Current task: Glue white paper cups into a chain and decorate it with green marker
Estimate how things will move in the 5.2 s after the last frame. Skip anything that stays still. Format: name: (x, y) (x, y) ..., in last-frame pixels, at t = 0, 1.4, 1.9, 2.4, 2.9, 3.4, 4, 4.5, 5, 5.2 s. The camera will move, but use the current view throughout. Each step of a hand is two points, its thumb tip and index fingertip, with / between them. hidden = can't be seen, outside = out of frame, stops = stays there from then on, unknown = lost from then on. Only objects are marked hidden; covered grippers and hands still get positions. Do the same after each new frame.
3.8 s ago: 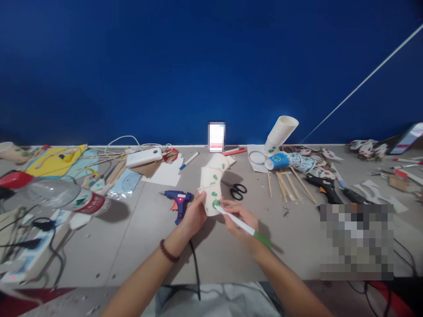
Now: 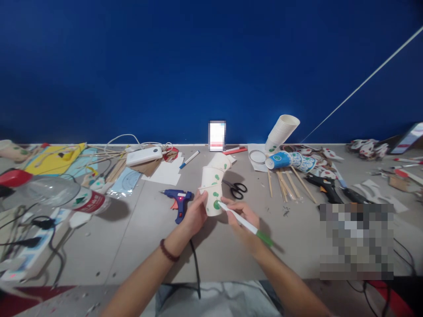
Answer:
right hand: (228, 212)/(227, 210) (230, 211)/(230, 211) (232, 212)/(233, 215) (231, 210)/(231, 211) (232, 212)/(233, 215) (231, 215)/(232, 218) (229, 216)/(229, 218) (227, 216)/(228, 217) unknown

